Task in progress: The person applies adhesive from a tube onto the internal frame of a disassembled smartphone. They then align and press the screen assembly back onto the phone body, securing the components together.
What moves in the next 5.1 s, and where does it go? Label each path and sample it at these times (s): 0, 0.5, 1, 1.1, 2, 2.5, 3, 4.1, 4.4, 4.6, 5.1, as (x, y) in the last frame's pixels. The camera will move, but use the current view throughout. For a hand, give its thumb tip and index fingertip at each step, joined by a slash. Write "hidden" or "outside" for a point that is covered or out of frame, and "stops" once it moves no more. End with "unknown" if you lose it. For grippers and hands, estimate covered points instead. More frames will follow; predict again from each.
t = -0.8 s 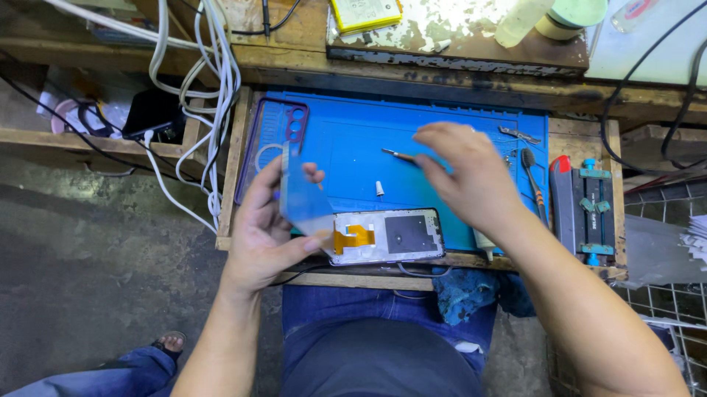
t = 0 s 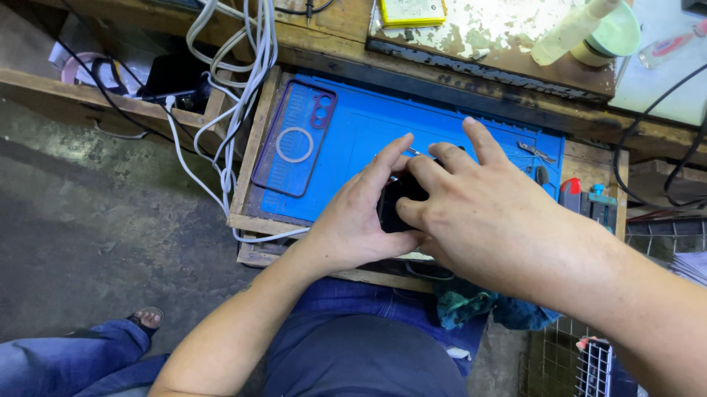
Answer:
black phone screen assembly: (400, 205) (401, 213) (391, 220) (389, 221) (391, 222) (391, 224) (394, 226) (397, 232) (406, 236) (425, 239) (397, 210)
phone body with internal frame: (401, 237) (401, 237) (401, 237) (401, 237) (401, 237) (401, 237) (401, 234) (396, 241) (398, 245) (410, 254) (379, 253)
left hand: (422, 243)/(409, 136) (407, 249)/(399, 148) (320, 215)/(313, 177) (317, 219)/(313, 182) (321, 229)/(322, 204) (324, 236)/(328, 211) (349, 268)/(351, 221) (348, 267)/(356, 222) (376, 269)/(380, 217) (408, 269)/(415, 205) (399, 263)/(387, 186)
right hand: (430, 242)/(417, 217) (436, 253)/(395, 211) (429, 256)/(392, 213) (430, 254)/(394, 215) (428, 256)/(390, 217) (429, 260)/(390, 219) (432, 264)/(389, 219) (433, 272)/(396, 229) (440, 274)/(403, 207) (448, 276)/(416, 193) (504, 244)/(517, 141)

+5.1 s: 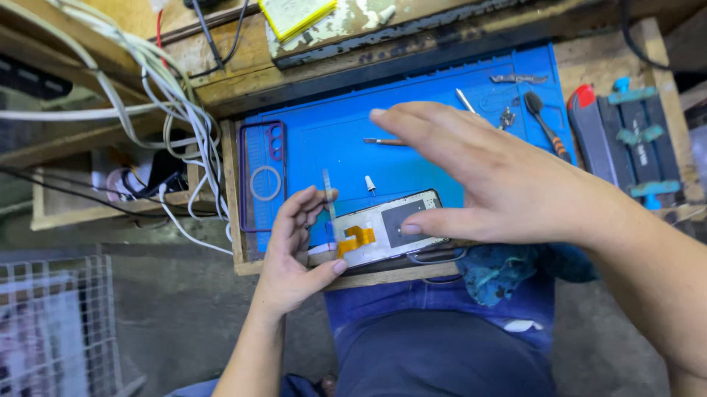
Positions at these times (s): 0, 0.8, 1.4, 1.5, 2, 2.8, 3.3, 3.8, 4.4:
black phone screen assembly: (330, 212) (322, 212) (294, 226) (296, 230) (318, 227) (335, 227) (331, 229) (333, 232) (336, 233)
phone body with internal frame: (389, 229) (389, 229) (389, 229) (389, 229) (389, 229) (405, 221) (407, 219) (404, 226) (396, 232)
left hand: (346, 265)/(314, 189) (345, 253)/(311, 172) (316, 264)/(287, 185) (297, 263)/(272, 197) (257, 273)/(257, 247) (256, 276)/(261, 248) (302, 304)/(284, 244) (303, 302)/(289, 242) (302, 298)/(294, 240)
right hand: (414, 230)/(383, 115) (368, 242)/(330, 194) (332, 252)/(326, 218) (337, 246)/(314, 222) (360, 251)/(321, 225) (382, 254)/(336, 227) (390, 255)/(343, 226) (390, 260)/(339, 230) (382, 263)/(338, 232)

